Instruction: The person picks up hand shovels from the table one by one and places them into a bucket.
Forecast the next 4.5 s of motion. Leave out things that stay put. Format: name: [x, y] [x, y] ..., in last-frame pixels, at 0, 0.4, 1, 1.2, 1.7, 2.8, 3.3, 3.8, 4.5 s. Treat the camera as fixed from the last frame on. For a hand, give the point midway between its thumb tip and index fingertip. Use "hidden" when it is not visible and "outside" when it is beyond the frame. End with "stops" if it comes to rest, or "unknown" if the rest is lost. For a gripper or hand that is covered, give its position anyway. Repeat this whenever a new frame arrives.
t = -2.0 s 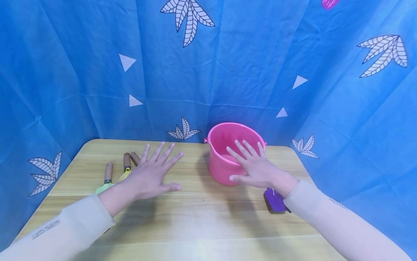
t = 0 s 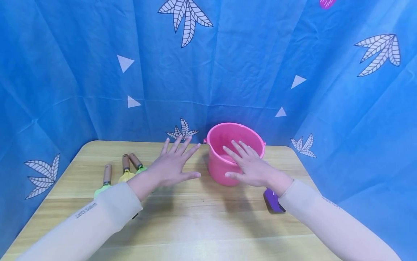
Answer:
left hand: [197, 158] [206, 160] [213, 161] [214, 162] [216, 162] [219, 163] [220, 162] [219, 162] [215, 163]

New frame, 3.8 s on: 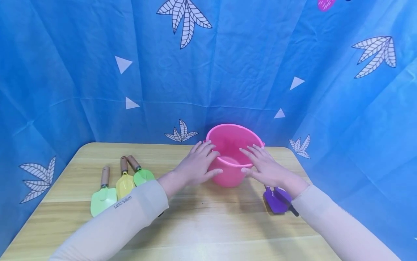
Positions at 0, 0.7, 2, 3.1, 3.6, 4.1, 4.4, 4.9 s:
pink plastic bucket: [232, 154] [229, 156] [217, 160] [208, 166] [205, 167] [205, 167] [203, 170] [202, 173]
left hand: [219, 163] [214, 165] [200, 170] [190, 178] [188, 180] [187, 182] [185, 184] [184, 187]
right hand: [239, 160] [237, 167] [229, 174] [220, 181] [218, 184] [218, 185] [216, 187] [215, 190]

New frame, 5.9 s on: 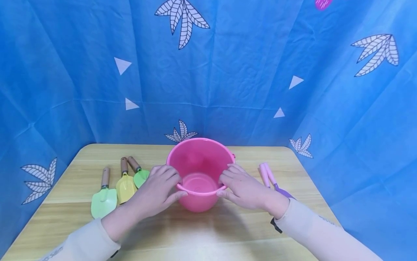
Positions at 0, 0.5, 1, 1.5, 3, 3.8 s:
left hand: [182, 191] [183, 191] [179, 182] [160, 164] [104, 159] [104, 177]

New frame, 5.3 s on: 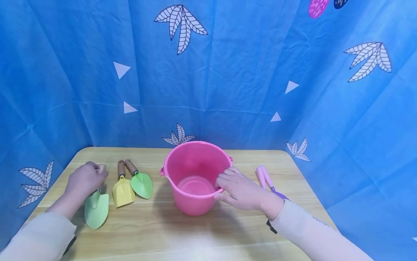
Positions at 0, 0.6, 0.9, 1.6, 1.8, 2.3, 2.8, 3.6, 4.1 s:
pale mint-green shovel with wooden handle: [97, 196] [99, 199] [102, 198] [110, 197] [112, 197] [128, 188] [136, 180] [138, 172] [137, 164]
left hand: [96, 171] [103, 169] [104, 170] [111, 173] [113, 174] [122, 168] [131, 161] [137, 152] [135, 141]

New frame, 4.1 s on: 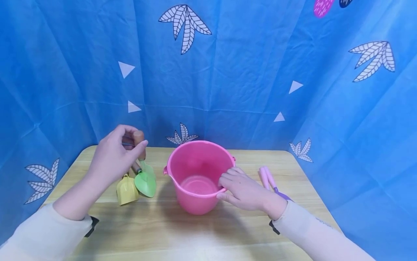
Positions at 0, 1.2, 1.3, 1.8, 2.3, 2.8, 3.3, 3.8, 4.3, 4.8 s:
pale mint-green shovel with wooden handle: [141, 162] [156, 148] [157, 147] [162, 144] [170, 149] [177, 158] [183, 167] [189, 173] [193, 175] [200, 175]
left hand: [139, 140] [154, 126] [156, 125] [160, 122] [168, 127] [177, 137] [185, 148] [192, 157] [197, 160] [204, 161]

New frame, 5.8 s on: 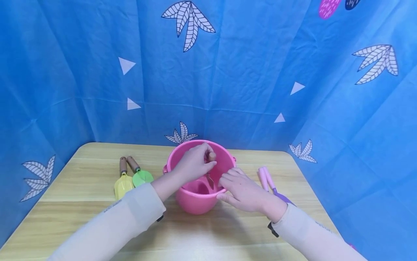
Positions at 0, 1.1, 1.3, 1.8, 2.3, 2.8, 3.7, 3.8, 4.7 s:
pale mint-green shovel with wooden handle: [208, 176] [213, 179] [211, 179] [208, 178] [206, 179] [202, 178] [198, 179] stops
left hand: [212, 162] [216, 166] [214, 166] [206, 168] [201, 172] [198, 177] [194, 182] stops

